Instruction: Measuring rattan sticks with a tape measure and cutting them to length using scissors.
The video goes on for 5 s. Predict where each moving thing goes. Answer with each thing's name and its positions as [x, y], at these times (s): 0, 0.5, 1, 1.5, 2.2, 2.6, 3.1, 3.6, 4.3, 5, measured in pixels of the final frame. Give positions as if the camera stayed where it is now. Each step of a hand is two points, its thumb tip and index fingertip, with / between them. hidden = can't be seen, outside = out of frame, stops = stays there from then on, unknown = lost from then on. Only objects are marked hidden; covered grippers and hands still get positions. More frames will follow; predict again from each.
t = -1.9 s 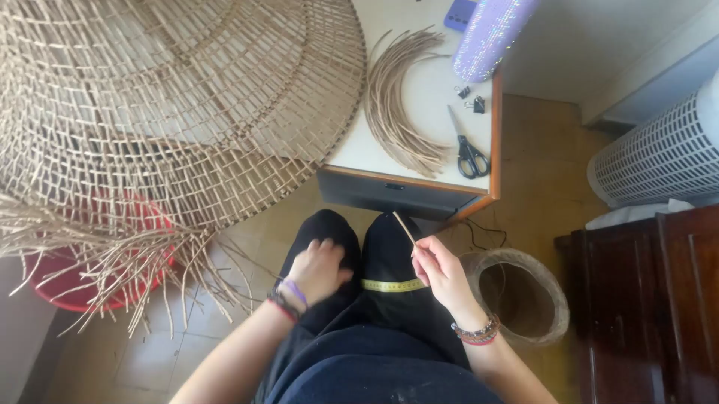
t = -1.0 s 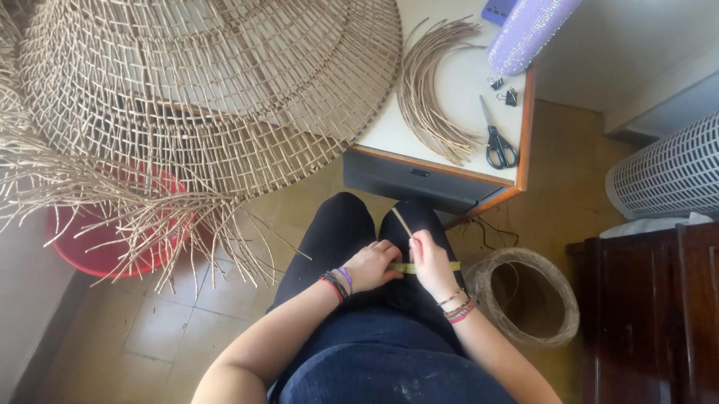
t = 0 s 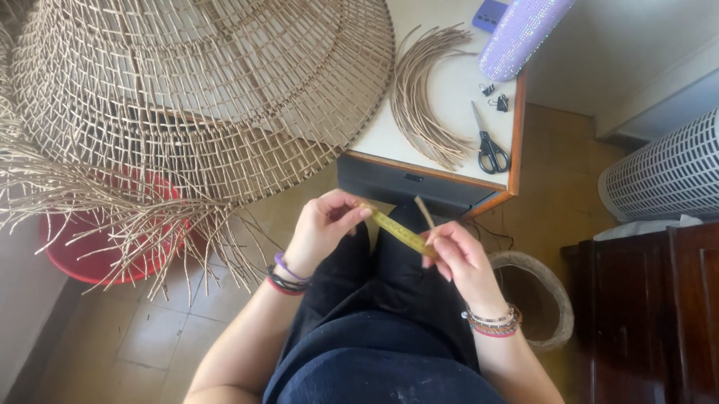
yellow tape measure: [398, 230] [394, 225] [385, 213] [378, 206] [382, 203] [385, 204] [401, 216] [417, 221] [431, 257] [431, 257]
black-handled scissors: [488, 145] [488, 145] [488, 145] [488, 145] [488, 145] [488, 145] [488, 145] [488, 145] [483, 145] [497, 277]
small bunch of rattan sticks: [426, 214] [396, 222] [384, 208] [372, 203] [362, 200] [362, 203] [354, 207] [369, 234] [365, 248] [389, 240]
left hand: [371, 212]/[365, 212] [393, 214]/[399, 223] [348, 171]/[355, 181] [272, 157]/[280, 156] [242, 165]/[250, 160] [237, 165]/[245, 158] [257, 167]/[222, 153] [457, 252]/[448, 255] [414, 226]/[420, 233] [422, 231]/[432, 243]
right hand: [438, 238]/[429, 246] [409, 242]/[403, 247] [424, 244]/[413, 227] [465, 248]/[455, 253] [486, 243]/[476, 246] [494, 246]/[482, 246] [491, 250]/[479, 250] [462, 253]/[461, 254] [493, 167]/[501, 153] [484, 311]/[480, 285]

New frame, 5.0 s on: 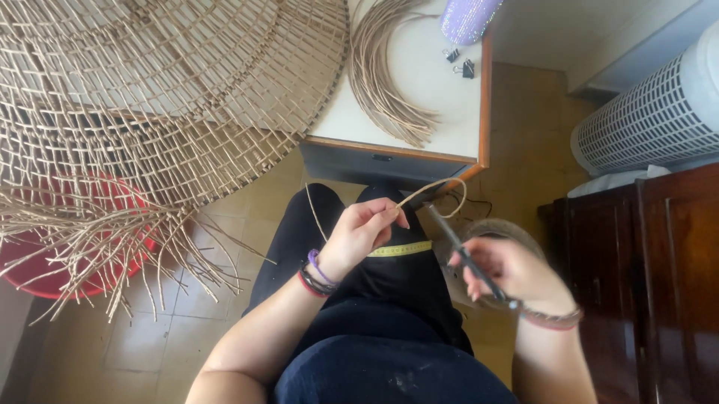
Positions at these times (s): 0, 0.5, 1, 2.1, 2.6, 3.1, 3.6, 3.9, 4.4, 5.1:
black-handled scissors: [470, 260] [415, 246] [461, 140] [457, 130] [457, 130] [457, 130] [454, 121] [459, 118] [437, 246] [426, 229]
small bunch of rattan sticks: [359, 228] [384, 240] [383, 225] [382, 213] [337, 198] [387, 255] [386, 209] [382, 205] [386, 221] [393, 236]
left hand: [393, 214]/[405, 226] [398, 233]/[397, 252] [387, 228]/[386, 247] [390, 216]/[392, 207] [240, 156]/[251, 149] [395, 224]/[387, 180] [394, 207]/[401, 219] [382, 207]/[391, 220] [383, 220]/[391, 241] [388, 244]/[390, 259]
right hand: [461, 291]/[456, 264] [402, 276]/[401, 255] [454, 164]/[470, 146] [384, 232]/[381, 264] [429, 237]/[418, 238] [426, 247]/[426, 254] [459, 147]/[469, 130] [458, 141]/[477, 135] [437, 281]/[423, 255] [417, 256]/[414, 247]

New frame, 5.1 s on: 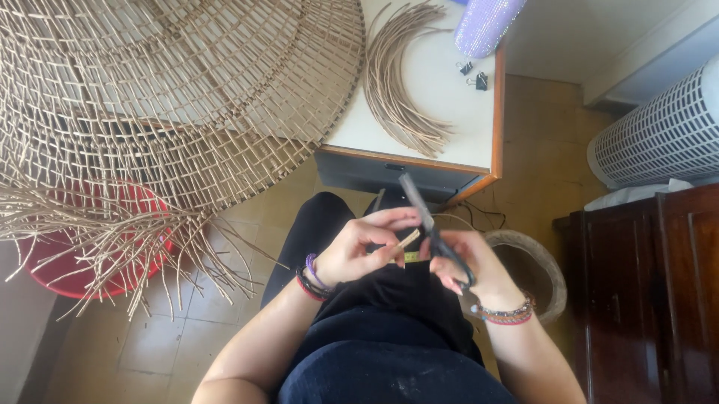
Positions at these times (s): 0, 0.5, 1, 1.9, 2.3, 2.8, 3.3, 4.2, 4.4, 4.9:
black-handled scissors: [435, 237] [464, 130] [466, 137] [466, 137] [466, 137] [466, 137] [463, 131] [456, 232] [450, 236] [468, 176]
small bunch of rattan sticks: [402, 244] [398, 227] [383, 203] [394, 203] [340, 184] [352, 231] [407, 219] [414, 227] [415, 239] [406, 226]
left hand: [397, 251]/[399, 266] [395, 237]/[400, 252] [380, 196]/[397, 196] [393, 206]/[402, 207] [264, 141]/[281, 137] [429, 249]/[433, 202] [410, 221]/[414, 233] [402, 234]/[409, 246] [411, 248]/[410, 259] [402, 240]/[407, 250]
right hand: [426, 265]/[423, 256] [467, 148]/[475, 139] [407, 226]/[394, 225] [395, 215]/[382, 209] [418, 237]/[406, 247] [434, 268]/[439, 278] [469, 151]/[479, 142] [443, 265]/[430, 244] [436, 262]/[434, 255] [445, 205]/[459, 189]

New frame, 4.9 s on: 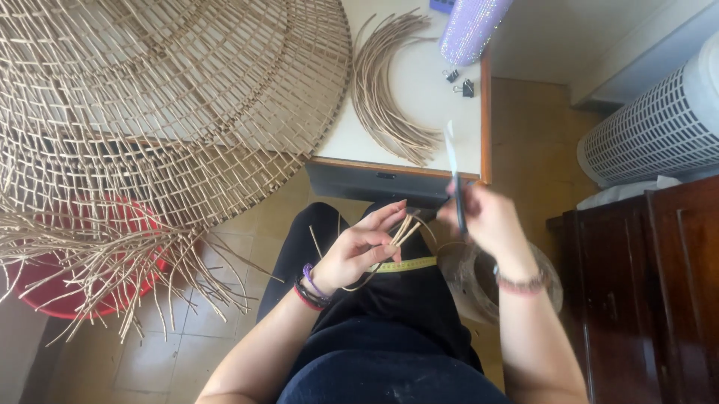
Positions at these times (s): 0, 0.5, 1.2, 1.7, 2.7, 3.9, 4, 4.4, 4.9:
black-handled scissors: [456, 185] [456, 138] [456, 138] [456, 138] [456, 138] [441, 232] [444, 236] [435, 244] [452, 184]
small bunch of rattan sticks: [398, 237] [387, 224] [384, 203] [380, 205] [413, 242] [400, 228] [402, 235] [399, 245] [396, 230]
left hand: [394, 251]/[400, 261] [386, 238]/[395, 250] [386, 210]/[398, 206] [374, 190]/[388, 195] [426, 247]/[417, 238] [392, 233]/[391, 253] [394, 237]/[393, 259] [396, 248]/[387, 266] [391, 233]/[391, 254]
right hand: [436, 213]/[449, 196] [432, 170]/[430, 151] [393, 223]/[386, 227] [391, 227]/[382, 246] [425, 238]/[421, 246] [433, 257]/[427, 240] [436, 258]/[431, 242] [431, 268]/[428, 257] [435, 208]/[444, 192]

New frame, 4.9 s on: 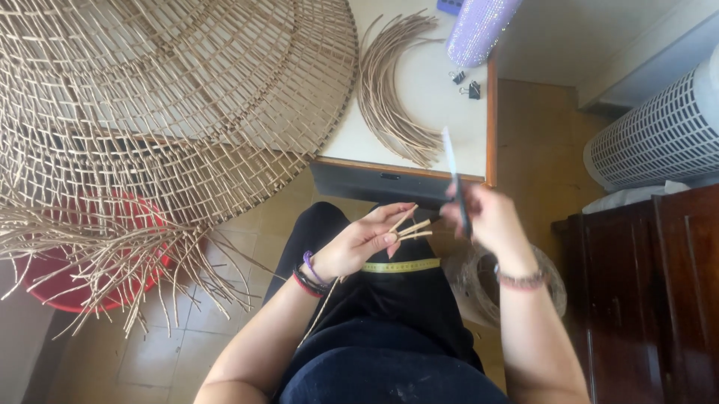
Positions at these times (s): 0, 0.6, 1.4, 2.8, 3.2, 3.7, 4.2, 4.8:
black-handled scissors: [457, 189] [459, 141] [459, 141] [455, 137] [498, 112] [437, 250] [436, 246] [456, 143]
small bunch of rattan sticks: [400, 233] [381, 213] [375, 200] [403, 218] [391, 220] [398, 242] [401, 254] [383, 226]
left hand: [394, 237]/[394, 258] [379, 212]/[386, 238] [374, 201]/[393, 213] [403, 224]/[405, 235] [387, 224]/[390, 235] [394, 243]/[394, 258] [394, 254]/[388, 273] [380, 229]/[383, 251]
right hand: [439, 212]/[449, 197] [420, 213]/[401, 230] [384, 229]/[387, 228] [460, 157]/[470, 141] [475, 140]/[495, 116] [426, 286]/[423, 261] [438, 270]/[431, 268] [452, 154]/[452, 142]

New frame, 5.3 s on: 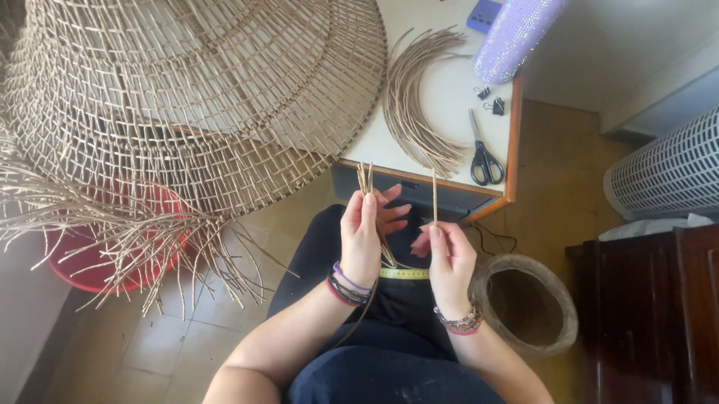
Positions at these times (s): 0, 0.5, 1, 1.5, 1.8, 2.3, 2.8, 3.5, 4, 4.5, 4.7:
black-handled scissors: [482, 154] [482, 154] [482, 154] [482, 154] [482, 154] [482, 153] [470, 262] [457, 250] [485, 154] stops
small bunch of rattan sticks: [371, 208] [395, 206] [365, 196] [365, 239] [366, 270] [408, 225] [407, 223] [420, 253] [411, 223] [375, 195] [390, 197]
left hand: [367, 193]/[382, 205] [392, 206]/[410, 210] [306, 129]/[329, 131] [311, 163]/[262, 137] [443, 268]/[440, 249] [412, 226]/[415, 238] [404, 224]/[414, 234] [417, 255]/[412, 275] [406, 227]/[405, 244] [373, 187]/[384, 200] [388, 196]/[404, 200]
right hand: [437, 226]/[421, 229] [400, 228]/[398, 235] [406, 242]/[400, 261] [448, 268]/[449, 282] [445, 257]/[446, 267] [479, 175]/[495, 170] [465, 293]/[453, 271] [445, 279]/[442, 275] [486, 173]/[495, 164] [434, 226]/[425, 235] [403, 229]/[399, 235]

